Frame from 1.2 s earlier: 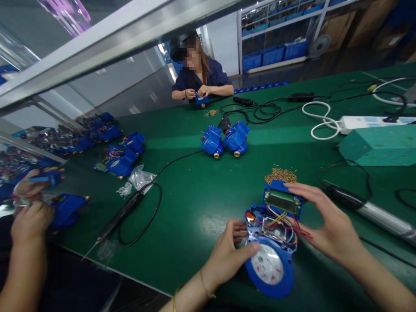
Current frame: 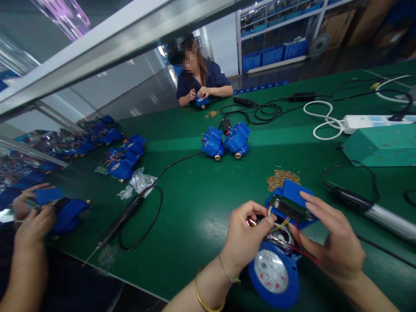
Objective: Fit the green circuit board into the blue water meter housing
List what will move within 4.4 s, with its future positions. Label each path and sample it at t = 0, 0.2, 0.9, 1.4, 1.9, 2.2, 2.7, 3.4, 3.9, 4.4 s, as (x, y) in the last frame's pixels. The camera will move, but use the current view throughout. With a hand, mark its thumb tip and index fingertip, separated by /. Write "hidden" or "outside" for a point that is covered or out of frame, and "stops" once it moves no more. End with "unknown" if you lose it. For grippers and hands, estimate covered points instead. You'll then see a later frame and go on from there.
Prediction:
left hand: (274, 218)/(271, 220) (274, 218)/(269, 215) (270, 213)/(274, 219) (273, 213)/(269, 217) (273, 210)/(268, 215) (274, 212)/(269, 216) (272, 211)/(270, 218) (270, 210)/(269, 217) (269, 211)/(267, 217) (269, 213)/(267, 218)

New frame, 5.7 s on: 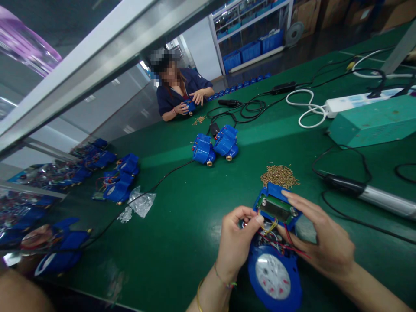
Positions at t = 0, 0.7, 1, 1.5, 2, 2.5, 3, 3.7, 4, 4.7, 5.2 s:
green circuit board with LCD in blue frame: (276, 207) (278, 209) (277, 210) (278, 210) (278, 209) (279, 209) (279, 209) (274, 212) (265, 208) (262, 211) (262, 212)
left hand: (262, 217)/(260, 221) (264, 217)/(264, 225) (266, 220)/(264, 228) (264, 218)/(264, 227) (264, 219)/(263, 225) (264, 218)/(263, 225) (266, 215)/(263, 224) (270, 232)/(265, 195) (267, 228)/(256, 196) (267, 228)/(251, 200) (269, 230)/(252, 200)
right hand: (281, 222)/(290, 199) (281, 223)/(291, 198) (280, 223)/(292, 199) (283, 222)/(293, 198) (282, 221)/(292, 198) (282, 221)/(291, 198) (283, 220)/(292, 199) (289, 225)/(281, 191) (285, 230)/(281, 222) (267, 232)/(270, 227) (270, 231)/(273, 232)

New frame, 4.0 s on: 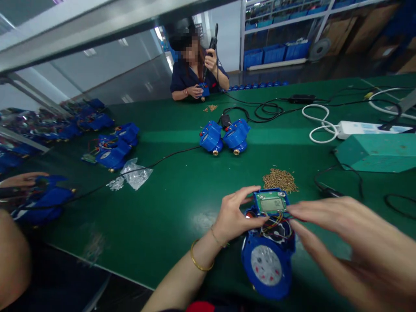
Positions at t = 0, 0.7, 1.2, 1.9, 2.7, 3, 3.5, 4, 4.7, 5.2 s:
left hand: (269, 221)/(264, 190) (268, 221)/(258, 192) (270, 223)/(258, 193) (268, 221)/(257, 193) (267, 219)/(252, 193) (270, 223)/(255, 195) (269, 222)/(259, 191) stops
right hand: (304, 221)/(298, 214) (270, 224)/(272, 221) (273, 223)/(274, 225) (270, 221)/(269, 226) (267, 220)/(266, 219) (268, 221)/(266, 223) (269, 224)/(268, 224) (275, 227)/(278, 224) (281, 221)/(278, 229) (281, 222)/(280, 232)

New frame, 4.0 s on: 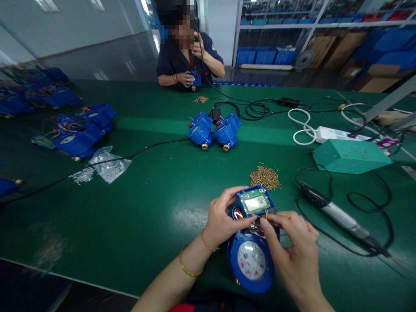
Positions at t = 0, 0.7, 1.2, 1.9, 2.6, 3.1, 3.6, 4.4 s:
green circuit board with LCD in blue frame: (255, 202) (256, 203) (257, 203) (256, 203) (252, 200) (254, 206) (256, 211) (253, 211)
left hand: (257, 220)/(247, 189) (257, 220)/(248, 190) (257, 220)/(248, 190) (257, 220)/(249, 190) (255, 219)/(243, 189) (251, 225)/(246, 192) (266, 238)/(257, 196) (265, 230)/(254, 195)
right hand: (264, 224)/(265, 221) (268, 218)/(265, 225) (268, 218)/(267, 228) (266, 218)/(267, 226) (260, 213)/(261, 220) (261, 214)/(277, 190) (266, 216)/(267, 198) (283, 236)/(293, 213)

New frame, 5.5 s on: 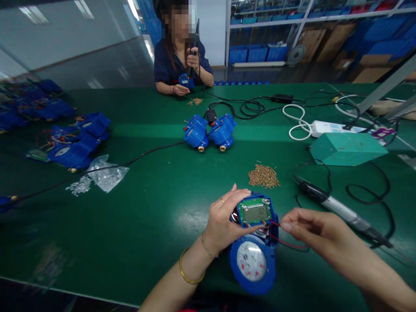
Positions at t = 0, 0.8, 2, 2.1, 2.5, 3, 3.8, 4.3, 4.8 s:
blue water meter housing with white dial: (253, 247) (253, 246) (258, 247) (259, 247) (261, 250) (261, 250) (257, 252) (256, 250) (260, 253)
green circuit board with LCD in blue frame: (255, 212) (254, 211) (251, 205) (251, 207) (253, 215) (254, 217) (258, 230) (259, 226) (267, 225)
left hand: (267, 229)/(254, 196) (268, 228)/(254, 197) (259, 224)/(247, 192) (258, 227)/(247, 193) (262, 242)/(251, 199) (263, 245)/(253, 200) (266, 248)/(261, 213) (269, 246)/(262, 211) (282, 253)/(271, 212)
right hand: (280, 224)/(281, 237) (280, 216)/(284, 226) (271, 224)/(266, 218) (271, 223)/(263, 220) (274, 222)/(265, 227) (272, 231)/(262, 236) (272, 235)/(264, 230) (273, 235)/(269, 238) (274, 238)/(271, 239)

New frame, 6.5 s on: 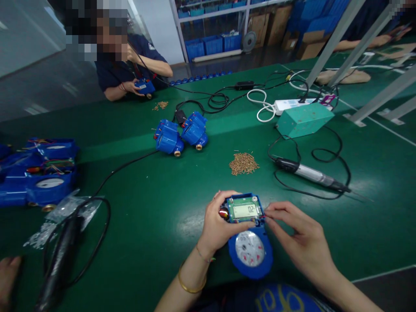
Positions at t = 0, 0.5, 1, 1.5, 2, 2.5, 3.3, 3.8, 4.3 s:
blue water meter housing with white dial: (248, 237) (248, 237) (250, 241) (251, 239) (250, 238) (251, 240) (250, 245) (250, 248) (252, 251)
green circuit board with LCD in blue frame: (245, 210) (244, 209) (247, 213) (246, 212) (244, 211) (246, 214) (247, 214) (249, 217) (250, 220)
left hand: (257, 225)/(241, 197) (257, 223)/(240, 197) (258, 227)/(244, 199) (259, 229)/(243, 200) (256, 227)/(241, 200) (259, 230)/(243, 202) (256, 241)/(244, 200) stops
right hand: (269, 217)/(263, 216) (260, 221)/(258, 220) (255, 206)/(258, 217) (258, 210)/(257, 220) (272, 215)/(262, 210) (267, 225)/(260, 215) (265, 222)/(260, 213) (267, 227)/(262, 213) (270, 236)/(263, 219)

